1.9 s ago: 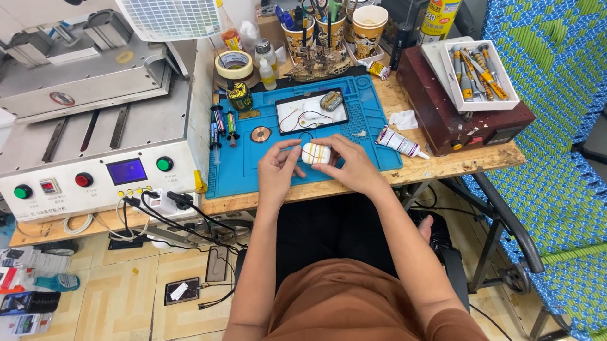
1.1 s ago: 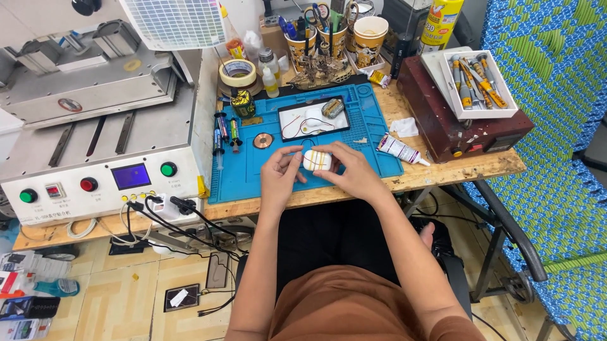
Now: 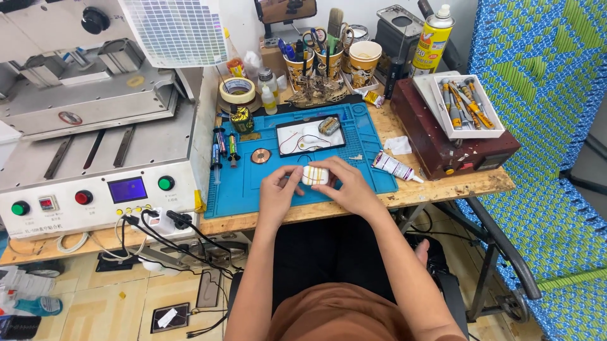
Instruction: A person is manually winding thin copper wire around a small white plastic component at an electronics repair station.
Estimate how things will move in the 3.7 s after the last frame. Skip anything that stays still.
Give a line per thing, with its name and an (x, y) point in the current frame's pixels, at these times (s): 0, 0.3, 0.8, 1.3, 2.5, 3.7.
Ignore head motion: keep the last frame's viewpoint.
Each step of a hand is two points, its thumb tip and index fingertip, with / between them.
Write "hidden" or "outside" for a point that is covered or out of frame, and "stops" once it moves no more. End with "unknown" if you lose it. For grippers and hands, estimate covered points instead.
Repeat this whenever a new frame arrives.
left hand: (300, 168)/(304, 168) (301, 170)/(304, 164) (302, 171)/(300, 166) (301, 173)/(293, 177) (310, 181)/(305, 163) (312, 187)/(304, 164)

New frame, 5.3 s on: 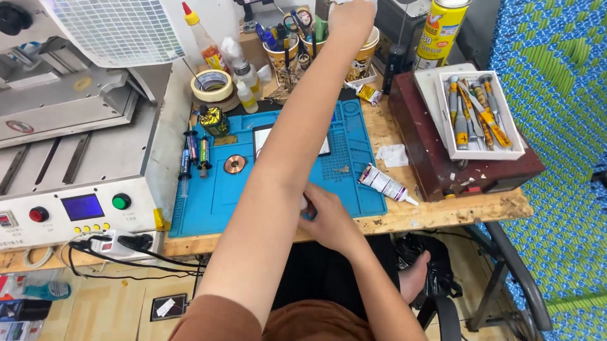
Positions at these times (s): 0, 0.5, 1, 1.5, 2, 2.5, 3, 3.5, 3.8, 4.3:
white earbud case wrapped in yellow bands: (304, 203) (304, 207) (298, 199) (294, 200) (290, 205) (285, 214) (295, 200) (307, 196) (308, 201) (293, 259)
thin yellow rubber band: hidden hidden hidden hidden hidden hidden (280, 207) (297, 218) (292, 220) (278, 260)
right hand: (290, 212)/(288, 195) (290, 216)/(297, 211) (294, 208)/(294, 186) (292, 207)/(290, 183) (289, 207)/(288, 187) (286, 209)/(279, 190) (296, 198)/(295, 182) (310, 191)/(308, 175) (314, 198)/(311, 180) (303, 258)/(296, 232)

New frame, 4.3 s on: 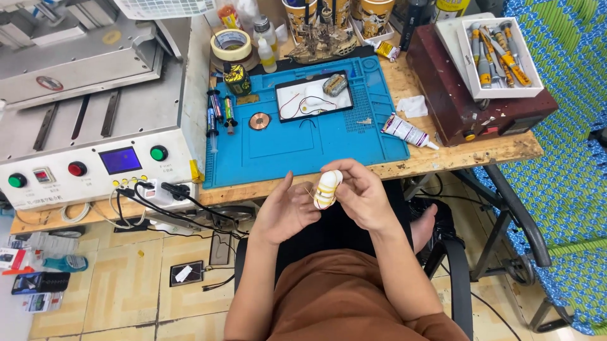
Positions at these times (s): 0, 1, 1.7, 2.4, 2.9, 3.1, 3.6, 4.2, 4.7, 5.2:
white earbud case wrapped in yellow bands: (327, 189) (325, 185) (317, 180) (316, 192) (310, 198) (309, 196) (320, 181) (314, 173) (340, 171) (335, 176)
thin yellow rubber band: (312, 192) (317, 190) (304, 186) (309, 195) (304, 192) (302, 190) (297, 187) hidden hidden hidden
left hand: (291, 174)/(294, 196) (303, 189)/(319, 172) (291, 190)/(304, 164) (307, 205)/(314, 180) (299, 196)/(313, 188) (299, 192)/(311, 185) (306, 191)/(299, 178) (315, 193)/(315, 182) (304, 192)/(298, 187) (326, 191)/(323, 191)
right hand: (338, 186)/(328, 167) (326, 192)/(319, 170) (323, 189)/(309, 171) (319, 198)/(313, 177) (319, 199)/(304, 190) (316, 198)/(303, 190) (316, 184)/(317, 172) (317, 176)/(313, 164) (341, 173)/(346, 153) (338, 176)/(341, 159)

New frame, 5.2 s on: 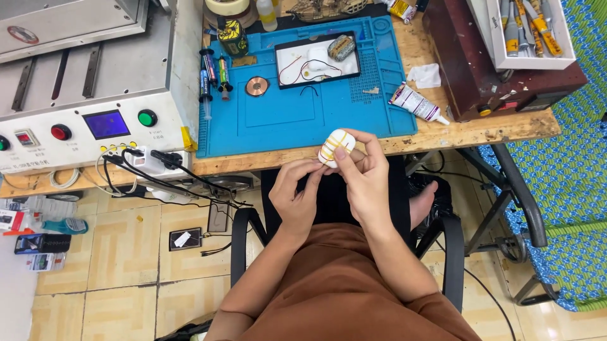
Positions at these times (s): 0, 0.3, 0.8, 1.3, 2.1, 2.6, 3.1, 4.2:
white earbud case wrapped in yellow bands: (336, 148) (338, 145) (338, 145) (343, 147) (333, 149) (344, 140) (313, 106) (329, 101)
thin yellow rubber band: hidden hidden hidden hidden hidden hidden (292, 100) (314, 122)
left hand: (325, 164)/(321, 163) (328, 162)/(325, 161) outside outside unknown
right hand: (338, 148)/(342, 130) (339, 146)/(343, 127) (335, 149)/(332, 120) (341, 154)/(346, 139) (333, 154)/(328, 134) (343, 142)/(342, 118) (311, 103)/(309, 85) (330, 98)/(331, 84)

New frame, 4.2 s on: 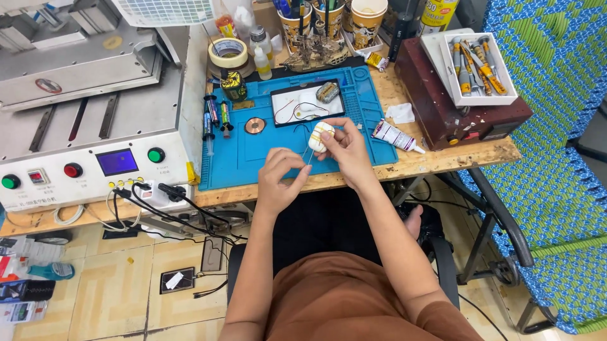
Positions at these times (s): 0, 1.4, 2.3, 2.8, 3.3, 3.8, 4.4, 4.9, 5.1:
white earbud case wrapped in yellow bands: (322, 136) (319, 137) (330, 133) (326, 143) (322, 146) (301, 159) (294, 164) (302, 160) (303, 158)
left hand: (311, 164)/(308, 170) (315, 166)/(308, 179) (311, 153)/(306, 177) (313, 152)/(305, 168) (297, 144)/(315, 152) (293, 150)/(294, 147) (285, 154)/(298, 158) (294, 148)/(303, 150) (296, 145)/(303, 150)
right hand: (323, 134)/(323, 122) (320, 137)/(322, 121) (333, 132)/(336, 119) (328, 141)/(332, 126) (321, 149)/(329, 129) (297, 166)/(294, 154) (299, 167)/(293, 160) (301, 164)/(300, 154) (303, 162)/(302, 151)

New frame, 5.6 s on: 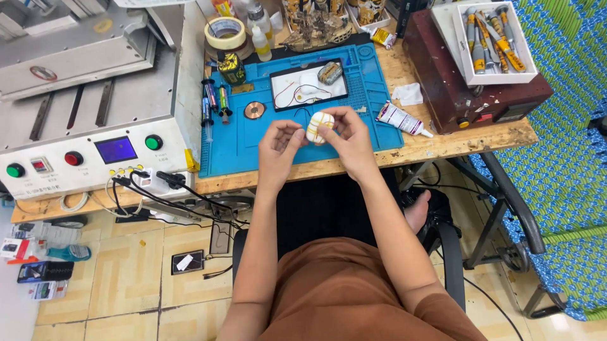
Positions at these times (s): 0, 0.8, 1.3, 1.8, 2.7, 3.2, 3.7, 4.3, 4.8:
left hand: (303, 129)/(301, 126) (308, 137)/(310, 130) (307, 136)/(308, 129) (314, 142)/(304, 136) stops

